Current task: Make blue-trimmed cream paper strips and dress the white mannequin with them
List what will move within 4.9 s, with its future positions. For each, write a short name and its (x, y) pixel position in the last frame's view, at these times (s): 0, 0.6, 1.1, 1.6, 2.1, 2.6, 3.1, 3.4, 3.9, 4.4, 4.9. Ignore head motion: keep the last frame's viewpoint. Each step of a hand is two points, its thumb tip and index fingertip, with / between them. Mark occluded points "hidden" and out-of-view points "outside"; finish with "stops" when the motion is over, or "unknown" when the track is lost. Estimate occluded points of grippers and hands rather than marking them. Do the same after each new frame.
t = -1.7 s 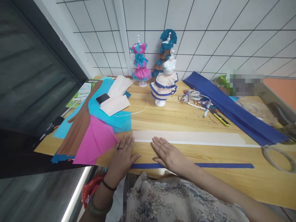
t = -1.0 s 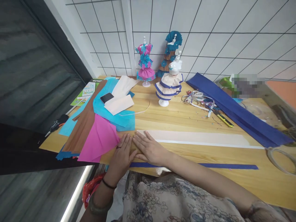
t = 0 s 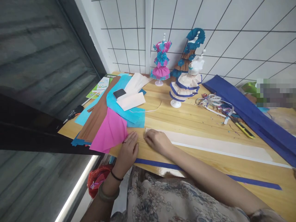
white tape backing strip: (213, 150) (213, 150) (213, 150) (213, 150) (213, 150) (213, 150) (213, 150) (213, 150) (164, 139) (168, 141) (167, 141)
left hand: (137, 144)/(140, 135) (137, 144)/(141, 137) (146, 139)/(148, 139) (145, 137)/(146, 140) (144, 136)/(145, 141) (143, 136)/(144, 141) (145, 136)/(144, 141) (144, 136)/(143, 138) (143, 136)/(142, 135) (139, 133)/(140, 132) (139, 144)/(146, 140)
right hand: (146, 137)/(147, 139) (151, 138)/(149, 139) (152, 136)/(150, 138) (151, 137)/(150, 139) (150, 138)/(150, 140) (151, 138)/(151, 140) (151, 138)/(151, 140) (154, 139)/(155, 141) (170, 141)/(168, 141) (178, 142)/(175, 143) (177, 142)/(175, 142)

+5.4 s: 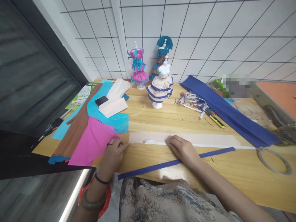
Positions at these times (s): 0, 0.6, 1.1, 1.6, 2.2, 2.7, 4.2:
narrow blue paper strip: (177, 162) (177, 162) (177, 162) (177, 162) (175, 166) (174, 170) (177, 166)
white tape backing strip: (156, 142) (148, 143) (171, 144) (188, 144) (182, 150) stops
left hand: (121, 147)/(129, 143) (121, 147)/(129, 143) (121, 147)/(130, 143) (120, 146)/(129, 142) (132, 156)/(132, 153) (146, 165)/(148, 164) (130, 145)/(126, 152)
right hand: (170, 145)/(168, 145) (149, 145)/(146, 142) (185, 145)/(181, 146) (208, 146)/(205, 144) (169, 168)/(165, 163) (175, 165)/(175, 170) (150, 151)/(155, 158)

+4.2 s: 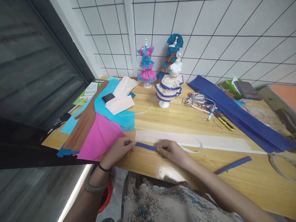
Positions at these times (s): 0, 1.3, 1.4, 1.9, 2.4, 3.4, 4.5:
narrow blue paper strip: (190, 165) (199, 163) (199, 163) (198, 160) stops
left hand: (137, 142)/(133, 149) (138, 141)/(135, 145) (138, 141)/(135, 145) (137, 141)/(133, 144) (137, 139)/(134, 143) (137, 139)/(134, 143) (136, 137)/(134, 137)
right hand: (158, 149)/(162, 156) (155, 143)/(151, 144) (155, 143)/(150, 144) (154, 141)/(148, 141) stops

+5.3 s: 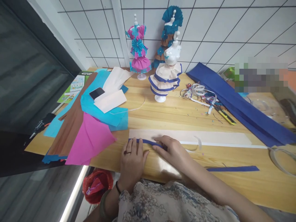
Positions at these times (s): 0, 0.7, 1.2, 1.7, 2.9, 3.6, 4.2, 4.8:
narrow blue paper strip: (192, 163) (196, 152) (196, 151) (197, 152) (175, 165) (166, 173) stops
white tape backing strip: (192, 150) (192, 150) (192, 150) (192, 150) (192, 150) (187, 144) (209, 143) (248, 146)
left hand: (146, 151)/(142, 140) (147, 151)/(142, 141) (146, 151)/(142, 141) (146, 150)/(142, 141) (163, 152)/(167, 143) (162, 152)/(167, 143) stops
right hand: (156, 145)/(153, 139) (168, 140)/(167, 144) (167, 139)/(168, 141) (167, 139)/(168, 142) (180, 161)/(175, 161) (196, 147)/(192, 148) (231, 143)/(226, 143) (286, 147)/(283, 138)

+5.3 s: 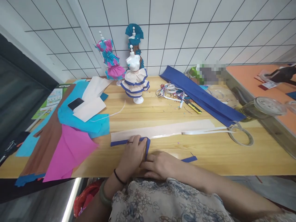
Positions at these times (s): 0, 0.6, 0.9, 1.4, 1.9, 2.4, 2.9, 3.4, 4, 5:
narrow blue paper strip: (146, 162) (166, 140) (167, 136) (167, 135) (167, 135) (167, 135) (167, 135) (167, 135) (170, 134) (171, 134)
white tape backing strip: (208, 132) (208, 132) (208, 132) (208, 132) (208, 132) (208, 132) (208, 132) (208, 132) (208, 132) (197, 130)
left hand: (143, 147)/(147, 141) (142, 146)/(146, 139) (142, 146)/(146, 139) (142, 146)/(146, 139) (142, 146)/(146, 139) (141, 146)/(146, 139) (141, 146)/(146, 138) (155, 146)/(153, 134) (176, 140)/(177, 137) (174, 139)/(177, 135)
right hand: (145, 176)/(143, 169) (168, 143)/(169, 144) (171, 134)/(170, 134) (175, 134)/(176, 138) (177, 134)/(178, 138) (177, 133)/(179, 138) (177, 133)/(179, 136) (180, 133)/(178, 130) (187, 136)/(183, 136) (200, 131)/(196, 133)

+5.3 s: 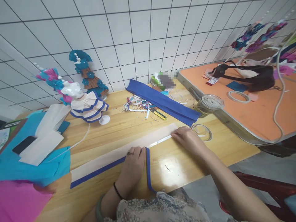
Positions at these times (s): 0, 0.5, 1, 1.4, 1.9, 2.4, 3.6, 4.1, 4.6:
white tape backing strip: (166, 138) (179, 132) (203, 149) (203, 149) (203, 149) (203, 149) (203, 149) (203, 149) (182, 134)
left hand: (141, 157)/(145, 149) (141, 158)/(145, 149) (142, 158)/(146, 149) (144, 157)/(146, 151) (143, 156)/(146, 148) (143, 156)/(148, 148) (154, 152)/(157, 146) (162, 146)/(164, 144) (161, 147)/(165, 142)
right hand: (173, 134)/(172, 137) (190, 128)/(189, 129) (163, 160)/(157, 157) (148, 166)/(152, 161) (165, 144)/(160, 143) (166, 140)/(165, 143) (167, 138)/(168, 141) (178, 136)/(174, 134) (185, 131)/(187, 135)

